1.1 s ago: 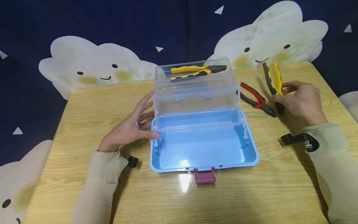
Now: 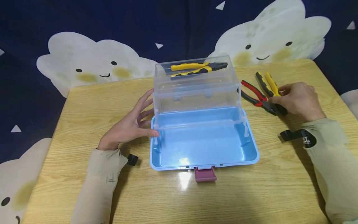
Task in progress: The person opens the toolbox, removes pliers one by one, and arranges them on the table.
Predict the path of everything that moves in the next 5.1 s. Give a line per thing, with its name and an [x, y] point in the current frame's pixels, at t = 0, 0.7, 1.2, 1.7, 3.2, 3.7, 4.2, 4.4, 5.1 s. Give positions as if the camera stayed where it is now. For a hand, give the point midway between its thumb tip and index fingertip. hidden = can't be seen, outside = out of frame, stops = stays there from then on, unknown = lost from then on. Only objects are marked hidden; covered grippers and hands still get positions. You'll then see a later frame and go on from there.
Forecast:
yellow and black pliers: [272, 93] [272, 96] [272, 98] [271, 98] [269, 101] stops
right hand: [277, 95] [277, 99] [277, 98] [282, 93] [269, 77] [256, 71] [238, 67] [229, 66] [213, 63]

